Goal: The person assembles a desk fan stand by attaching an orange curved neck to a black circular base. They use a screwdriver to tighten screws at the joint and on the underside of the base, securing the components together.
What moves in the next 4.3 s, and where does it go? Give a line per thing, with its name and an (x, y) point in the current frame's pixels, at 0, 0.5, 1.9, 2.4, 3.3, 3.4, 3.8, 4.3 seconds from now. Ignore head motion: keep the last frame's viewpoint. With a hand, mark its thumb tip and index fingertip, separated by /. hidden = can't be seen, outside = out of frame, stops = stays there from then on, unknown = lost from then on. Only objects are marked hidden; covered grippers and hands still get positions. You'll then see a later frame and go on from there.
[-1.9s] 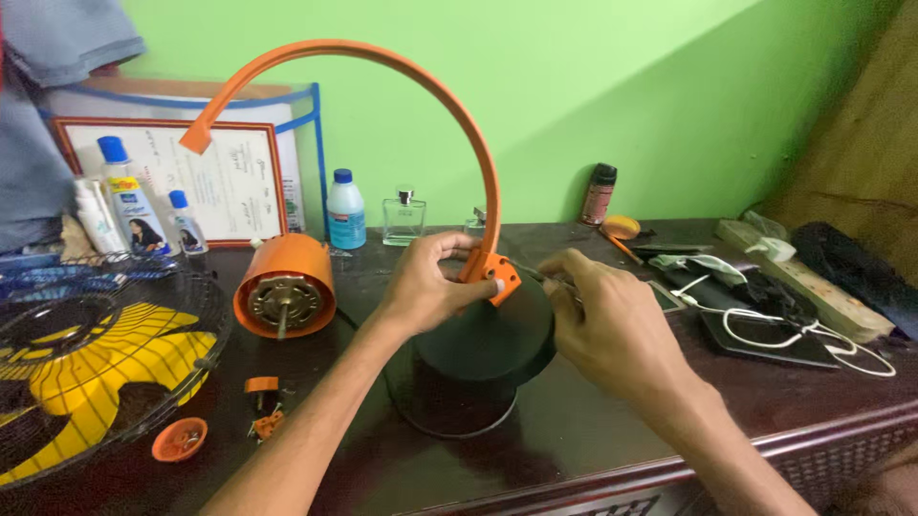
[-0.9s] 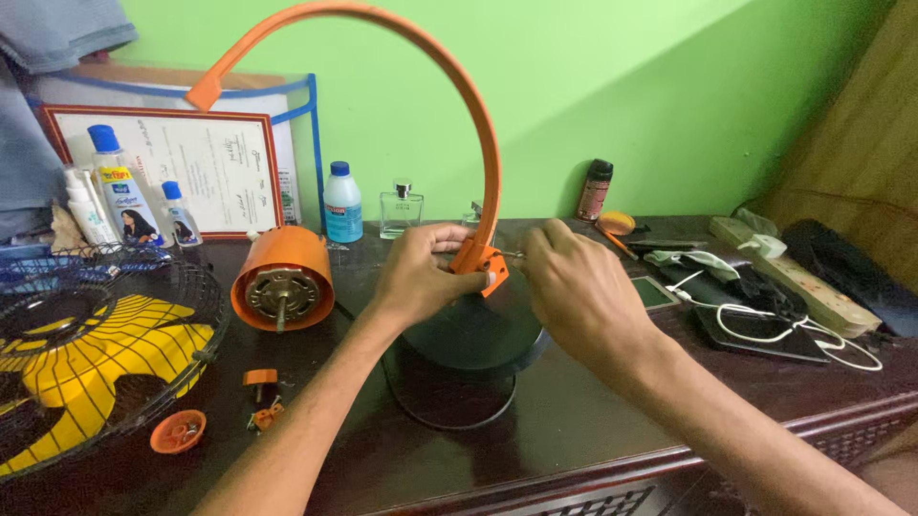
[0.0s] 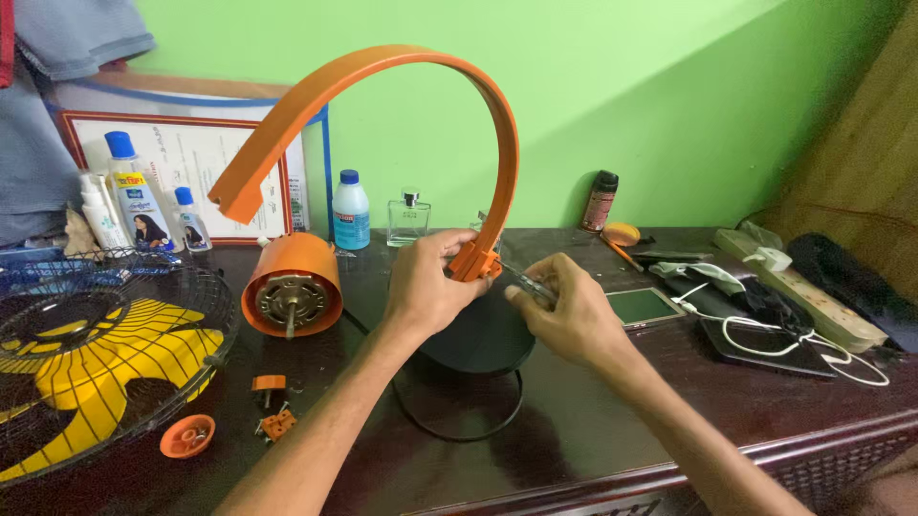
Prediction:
fan stand with black round base and orange curved neck: (476, 324) (476, 328) (433, 241) (435, 241) (442, 243) stops
left hand: (493, 281)/(480, 234) (486, 277)/(471, 248) (483, 267)/(464, 224) (480, 264)/(464, 234) (492, 267)/(481, 242) stops
right hand: (507, 280)/(533, 268) (500, 282)/(516, 288) (530, 281)/(517, 291) (531, 277)/(524, 300) (531, 279)/(528, 291) (527, 279)/(524, 292) (532, 271)/(520, 288) (534, 272)/(525, 300)

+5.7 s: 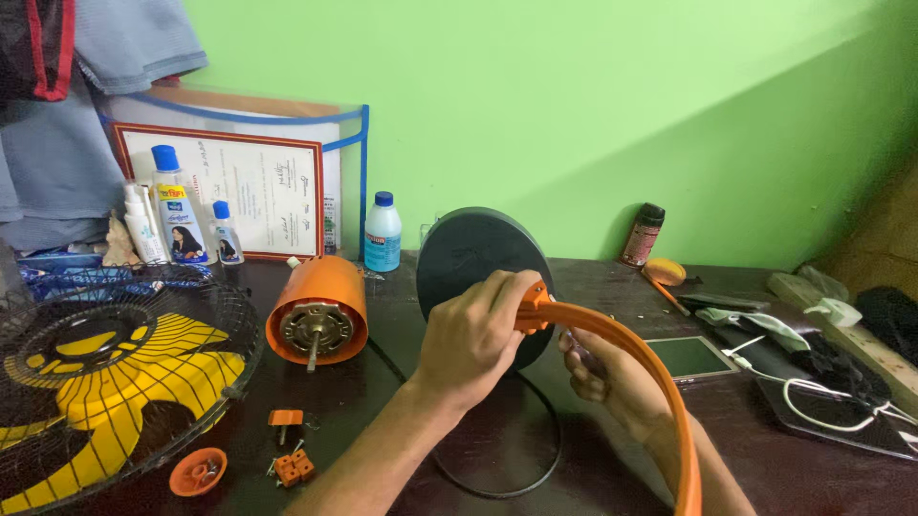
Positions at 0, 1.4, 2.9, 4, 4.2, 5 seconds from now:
fan stand with black round base and orange curved neck: (483, 282) (474, 297) (520, 338) (526, 346) (512, 337) (485, 335)
small clear-handled screwdriver: (579, 348) (552, 316) (597, 339) (594, 330) (595, 333) (604, 346)
left hand: (518, 313)/(531, 276) (520, 300)/(513, 252) (533, 313)/(524, 269) (547, 324)/(537, 267) (539, 316)/(530, 290) (536, 321)/(537, 306)
right hand: (582, 326)/(568, 349) (570, 328)/(551, 334) (575, 335)/(586, 321) (587, 325)/(593, 321) (582, 331)/(584, 328) (579, 370)/(594, 350)

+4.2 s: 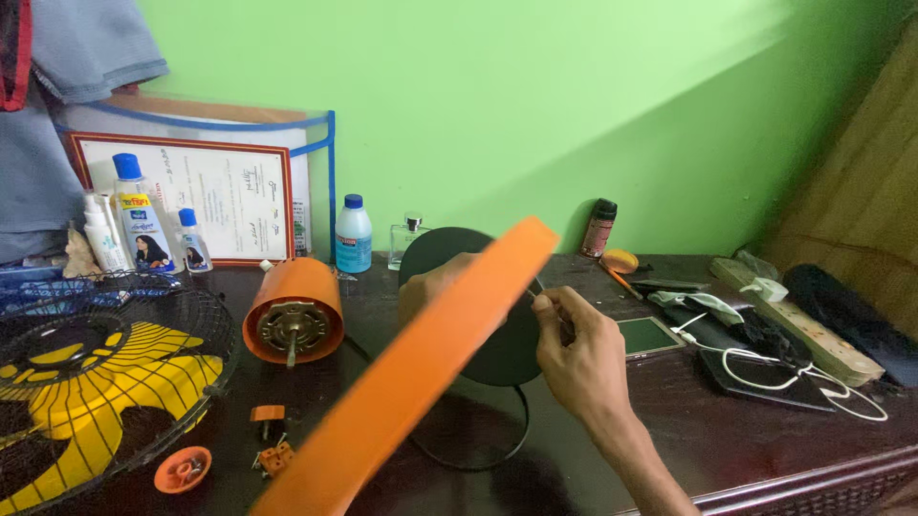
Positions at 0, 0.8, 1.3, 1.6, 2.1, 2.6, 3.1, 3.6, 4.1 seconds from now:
fan stand with black round base and orange curved neck: (480, 315) (456, 315) (496, 368) (494, 366) (486, 365) (481, 379) (482, 354) (398, 234) (454, 273)
small clear-handled screwdriver: (552, 307) (561, 320) (566, 327) (560, 327) (552, 327) (540, 335) (559, 321) (549, 325) (568, 282)
left hand: (504, 295)/(495, 273) (500, 298)/(501, 284) (495, 342)/(486, 290) (484, 339)/(482, 307) (411, 371)/(409, 351) (436, 373)/(439, 327) (493, 306)/(469, 283) (354, 244)/(365, 231) (419, 266)/(435, 261)
right hand: (541, 305)/(543, 303) (541, 342)/(554, 325) (533, 328)/(516, 335) (527, 333)/(514, 338) (521, 336)/(513, 343) (505, 344)/(503, 353) (528, 313)/(517, 318) (515, 319)/(490, 298) (499, 271)/(507, 289)

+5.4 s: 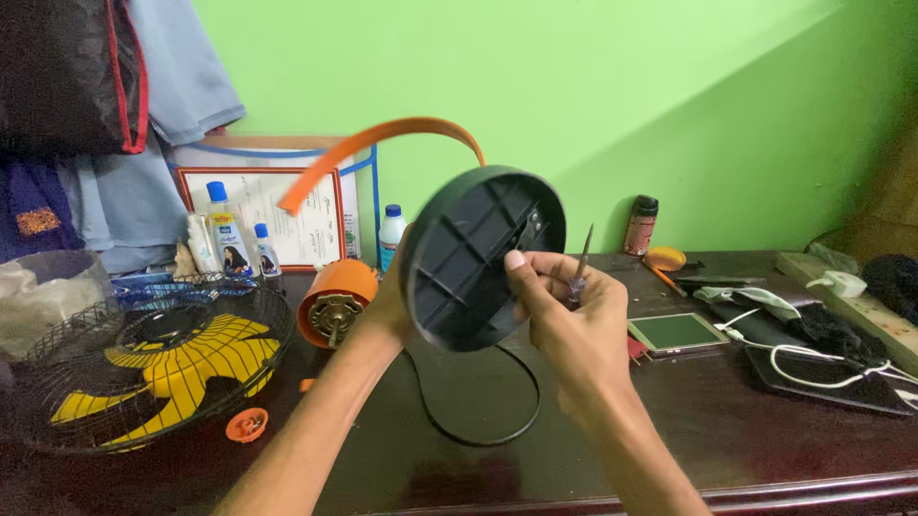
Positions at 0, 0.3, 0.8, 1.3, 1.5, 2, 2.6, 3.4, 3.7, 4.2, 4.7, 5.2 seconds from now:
fan stand with black round base and orange curved neck: (480, 258) (470, 244) (460, 232) (445, 264) (452, 262) (452, 267) (443, 272) (473, 288) (477, 290) (479, 292) (492, 290) (479, 285)
small clear-handled screwdriver: (578, 278) (590, 268) (545, 220) (496, 269) (506, 259) (509, 247) (515, 250) (516, 255) (518, 255) (527, 253) (528, 253) (539, 259)
left hand: (464, 233)/(475, 240) (470, 209)/(485, 214) (451, 226)/(470, 222) (424, 246)/(445, 231) (427, 257)/(447, 239) (436, 260)/(453, 242) (410, 236)/(437, 188) (450, 262)/(470, 263) (459, 261)/(480, 260) (460, 262)/(482, 260) (474, 266)/(496, 261) (461, 261)/(487, 252)
right hand: (515, 260)/(513, 270) (516, 251)/(531, 249) (531, 214)/(536, 202) (490, 282)/(491, 247) (487, 254)/(495, 238) (480, 242)/(489, 221) (498, 256)/(496, 229) (505, 250)/(518, 271) (523, 265)/(527, 280) (548, 274)/(550, 251) (529, 265)/(524, 228) (542, 268)/(540, 257)

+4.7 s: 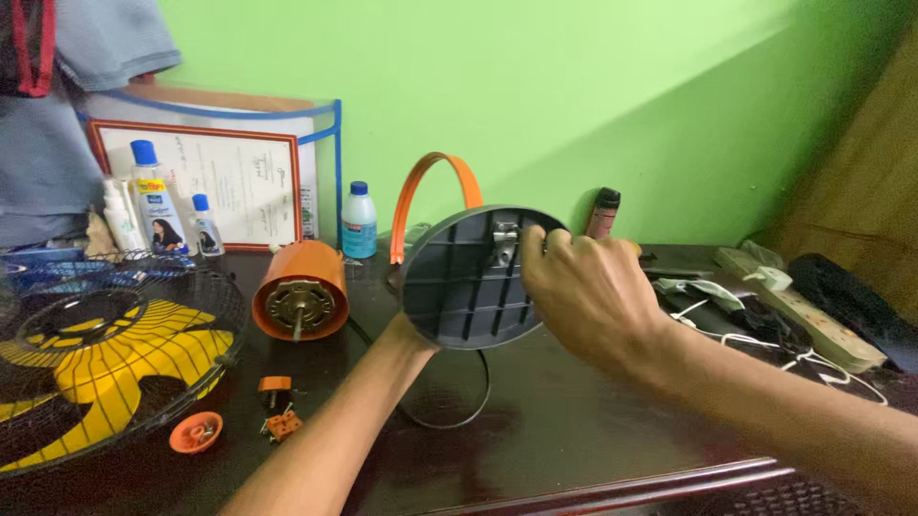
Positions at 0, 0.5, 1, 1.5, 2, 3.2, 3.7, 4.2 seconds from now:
fan stand with black round base and orange curved neck: (482, 278) (472, 272) (478, 276) (475, 274) (469, 267) (472, 260) (466, 252) (459, 254)
small clear-handled screwdriver: (534, 241) (537, 247) (547, 249) (537, 240) (533, 234) (553, 231) (568, 220) (554, 226)
left hand: (464, 252)/(487, 247) (454, 245)/(481, 238) (463, 251)/(490, 240) (464, 246)/(490, 235) (456, 239)/(483, 226) (455, 228)/(473, 201) (406, 177)/(456, 178) (428, 225)/(415, 183)
right hand: (535, 254)/(529, 215) (542, 257)/(535, 245) (545, 204)/(541, 203) (550, 252)/(547, 254) (538, 240)/(530, 256) (538, 237)/(541, 222) (525, 210)/(535, 198) (514, 216)/(520, 212)

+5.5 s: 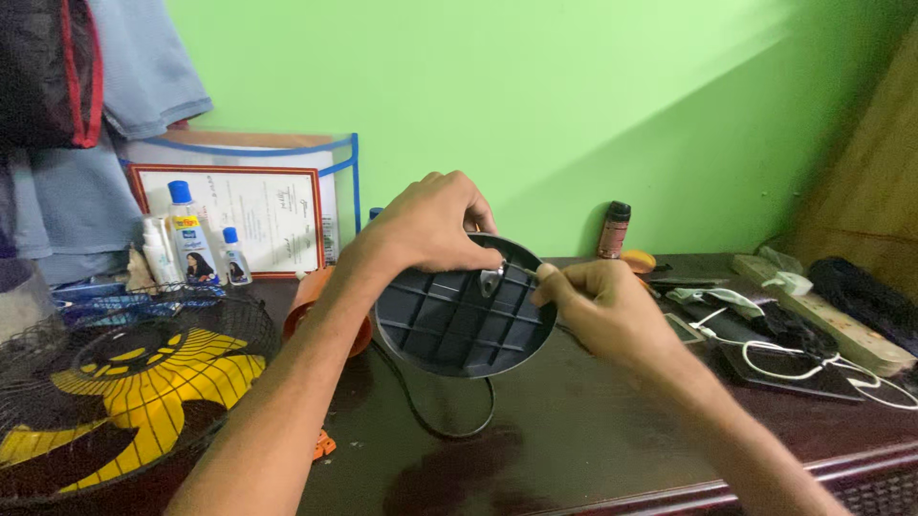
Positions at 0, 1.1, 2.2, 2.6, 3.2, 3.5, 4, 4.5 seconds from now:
fan stand with black round base and orange curved neck: (465, 304) (475, 306) (484, 311) (487, 312) (475, 318) (481, 321) (477, 314) (476, 314)
small clear-handled screwdriver: (545, 281) (529, 272) (528, 279) (540, 284) (532, 290) (547, 302) (563, 306) (553, 296)
left hand: (487, 261)/(482, 235) (500, 256)/(486, 234) (501, 261)/(488, 243) (505, 264)/(488, 243) (498, 273)/(485, 251) (504, 276)/(489, 256) (498, 269)/(482, 253) (497, 270)/(479, 255)
right hand: (538, 270)/(540, 309) (543, 287)/(542, 282) (527, 281)/(518, 302) (533, 275)/(522, 292) (537, 276)/(521, 289) (537, 283)/(516, 284) (537, 298)/(536, 286) (532, 288)/(528, 285)

